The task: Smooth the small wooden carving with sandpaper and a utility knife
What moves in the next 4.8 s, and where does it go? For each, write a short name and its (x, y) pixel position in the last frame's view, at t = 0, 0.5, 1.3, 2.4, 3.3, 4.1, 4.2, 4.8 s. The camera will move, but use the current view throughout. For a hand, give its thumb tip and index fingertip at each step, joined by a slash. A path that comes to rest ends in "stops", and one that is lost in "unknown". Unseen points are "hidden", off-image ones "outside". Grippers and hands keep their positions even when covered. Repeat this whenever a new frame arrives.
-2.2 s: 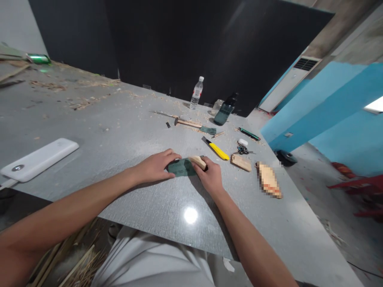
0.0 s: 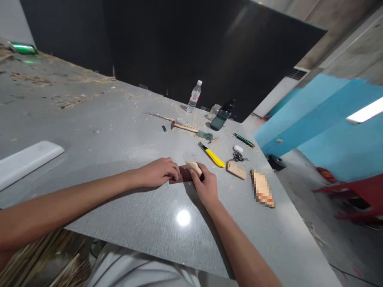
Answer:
small wooden carving: (194, 168) (197, 168) (186, 173) stops
dark red sandpaper strip: (184, 174) (185, 174) (193, 171) stops
right hand: (193, 169)/(193, 163) (195, 168)/(196, 161) (186, 173)/(185, 162) (188, 174)/(187, 166) (187, 175)/(185, 167) stops

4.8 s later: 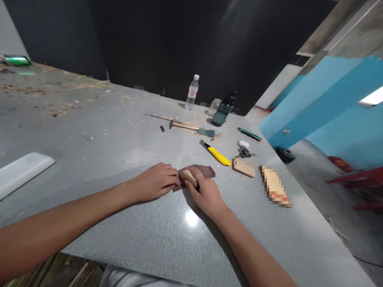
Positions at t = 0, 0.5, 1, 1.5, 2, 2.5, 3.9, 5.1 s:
small wooden carving: (189, 177) (208, 166) (212, 166) (193, 175) (187, 179) (203, 169) (193, 175) (192, 177)
right hand: (188, 181)/(184, 170) (206, 170)/(207, 160) (209, 169)/(209, 161) (194, 178)/(191, 169) (187, 182)/(182, 173) (201, 171)/(201, 165) (195, 175)/(195, 168) (190, 180)/(188, 170)

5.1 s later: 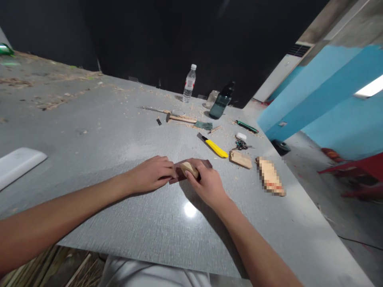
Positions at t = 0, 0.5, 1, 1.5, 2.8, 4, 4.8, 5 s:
small wooden carving: (190, 169) (201, 163) (185, 169) (209, 159) (213, 158) (186, 169) stops
right hand: (188, 171)/(185, 162) (200, 164)/(201, 159) (184, 172)/(181, 165) (206, 160)/(208, 155) (207, 158)/(211, 155) (184, 171)/(184, 167) (183, 173)/(182, 167) (183, 173)/(181, 167)

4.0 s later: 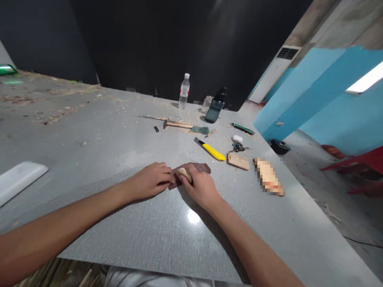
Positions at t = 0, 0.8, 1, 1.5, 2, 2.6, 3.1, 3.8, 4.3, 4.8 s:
small wooden carving: (184, 174) (184, 176) (184, 176) (206, 161) (186, 172) (183, 175) (205, 161) (198, 168) (201, 162) (183, 177)
left hand: (171, 183)/(173, 187) (172, 184)/(173, 187) (171, 183)/(173, 186) (170, 182)/(173, 186) (169, 183)/(172, 188) (169, 183)/(172, 188) (167, 183)/(170, 189) (172, 190)/(174, 188) (175, 190)/(172, 192) (170, 191)/(169, 191)
right hand: (182, 175)/(183, 172) (181, 178)/(180, 172) (182, 178)/(179, 172) (202, 163)/(204, 161) (184, 173)/(185, 171) (181, 176)/(180, 174) (202, 164)/(205, 163) (196, 168)/(199, 170) (198, 164)/(202, 166) (181, 176)/(183, 177)

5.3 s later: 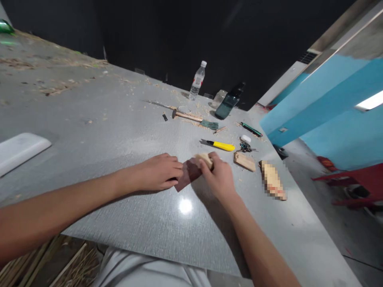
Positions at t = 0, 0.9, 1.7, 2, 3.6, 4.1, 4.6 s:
small wooden carving: (204, 160) (204, 160) (221, 157) (198, 164) (187, 165) (172, 152) (171, 149)
yellow utility knife: (220, 145) (220, 145) (220, 145) (220, 145) (220, 145) (215, 144) (212, 144)
left hand: (176, 182)/(175, 182) (176, 182)/(174, 184) (175, 179)/(174, 182) (175, 179)/(175, 180) (190, 169)/(185, 166) (174, 150)/(173, 150) (171, 146)/(171, 147)
right hand: (202, 161)/(204, 160) (205, 161)/(208, 162) (218, 159)/(221, 160) (197, 161)/(198, 167) (195, 166)/(185, 170) (215, 146)/(214, 139) (213, 145)/(212, 144)

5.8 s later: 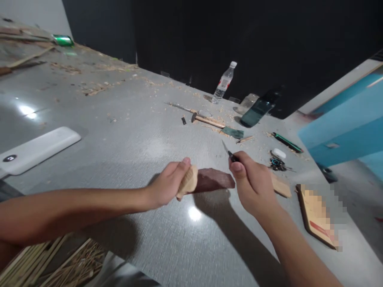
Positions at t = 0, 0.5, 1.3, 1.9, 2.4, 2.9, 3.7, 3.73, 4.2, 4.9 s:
small wooden carving: (189, 181) (184, 171) (177, 161) (190, 196) (179, 160) (182, 163) (179, 152) (176, 152) (171, 155) (178, 166)
yellow utility knife: (234, 159) (197, 187) (202, 172) (222, 154) (196, 178) (194, 182) (239, 144) (223, 149) (209, 163) (191, 181)
left hand: (195, 161)/(189, 193) (188, 148)/(182, 178) (181, 138)/(180, 161) (195, 160)/(188, 192) (183, 139)/(182, 164) (189, 139)/(183, 169) (184, 146)/(182, 167) (182, 144)/(182, 161) (178, 138)/(179, 161) (196, 153)/(183, 176)
right hand: (226, 161)/(224, 169) (197, 191)/(190, 191) (205, 173)/(206, 179) (224, 154)/(222, 164) (189, 182)/(190, 188) (191, 188)/(188, 189) (237, 143)/(233, 154) (227, 148)/(225, 158) (205, 169)/(208, 177) (187, 187)/(183, 176)

